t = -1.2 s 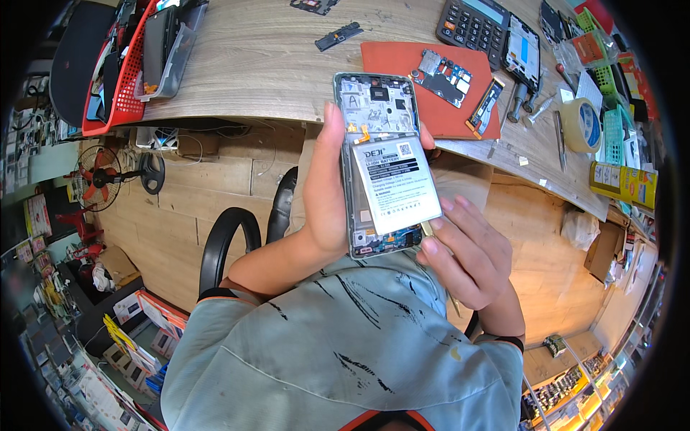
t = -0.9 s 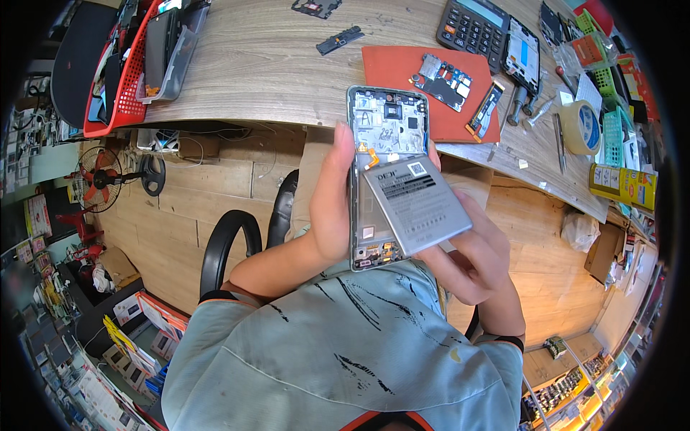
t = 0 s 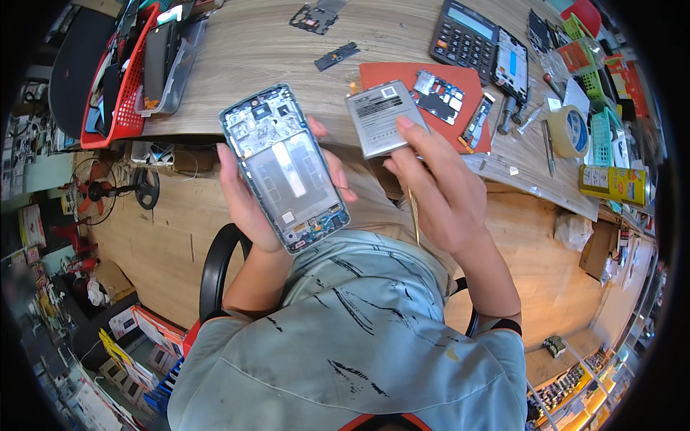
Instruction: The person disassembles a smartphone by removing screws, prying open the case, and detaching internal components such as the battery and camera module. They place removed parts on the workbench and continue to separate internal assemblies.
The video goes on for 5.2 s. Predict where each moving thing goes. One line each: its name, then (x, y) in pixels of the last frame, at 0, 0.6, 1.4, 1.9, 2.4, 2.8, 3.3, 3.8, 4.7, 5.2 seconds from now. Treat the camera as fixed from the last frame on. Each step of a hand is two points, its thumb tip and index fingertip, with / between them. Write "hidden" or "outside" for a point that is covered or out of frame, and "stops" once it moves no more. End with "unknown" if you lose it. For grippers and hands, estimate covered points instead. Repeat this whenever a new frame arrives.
opened smartphone frame: (285, 168) (308, 156) (324, 126) (326, 111) (305, 78) (306, 76) (323, 81) (334, 91) stops
silver phone battery: (386, 119) (400, 122) stops
thin metal pry tool: (414, 215) (456, 169) (481, 154) (481, 154) (481, 154) (481, 154) (481, 154) hidden hidden hidden
gray precision screwdriver: (520, 113) (520, 113) (520, 113) (520, 113) (520, 113) (522, 113) (564, 130) (490, 153) (468, 142) (466, 142)
left hand: (211, 143)/(316, 121) (227, 126)/(346, 106) (247, 121)/(345, 74) (342, 110)/(347, 72) (345, 76)/(307, 30) (349, 81)/(299, 27) (380, 102)/(350, 39) (391, 122)/(382, 71) stops
right hand: (398, 174)/(401, 150) (472, 187)/(465, 171) (540, 135)/(550, 138) (520, 110)/(530, 122) (527, 114)/(538, 122) (519, 122)/(534, 129) (588, 133)/(580, 126) (469, 153)/(490, 126) (438, 145)/(455, 122) (439, 155)/(451, 113)

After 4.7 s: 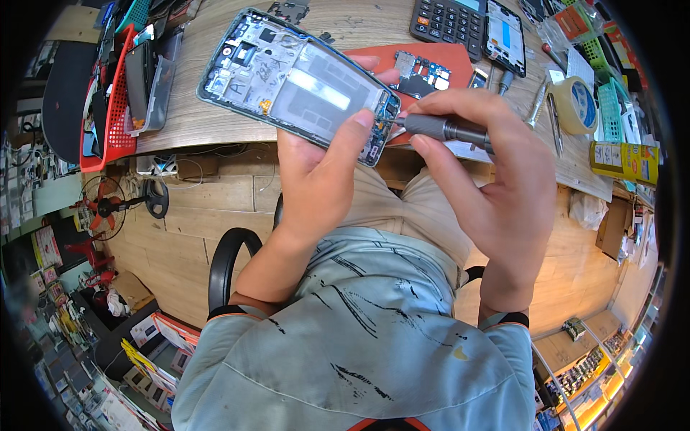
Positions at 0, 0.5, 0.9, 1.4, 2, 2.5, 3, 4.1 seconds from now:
opened smartphone frame: (300, 86) (300, 86) (299, 86) (299, 86) (298, 88) (251, 44) (282, 26) (267, 57)
gray precision screwdriver: (444, 129) (442, 128) (441, 129) (443, 129) (458, 132) (420, 73) stops
left hand: (365, 113)/(356, 63) (364, 111)/(354, 62) (365, 111)/(355, 61) (364, 111)/(352, 62) (363, 109)/(347, 61) (322, 52)/(292, 15) (339, 44)/(321, 8) (346, 74)/(333, 17)
right hand: (419, 134)/(436, 105) (423, 145)/(431, 95) (419, 145)/(430, 96) (423, 144)/(427, 94) (434, 138)/(449, 85) (402, 79)/(412, 55) (411, 84)/(419, 59) (385, 96)/(388, 90)

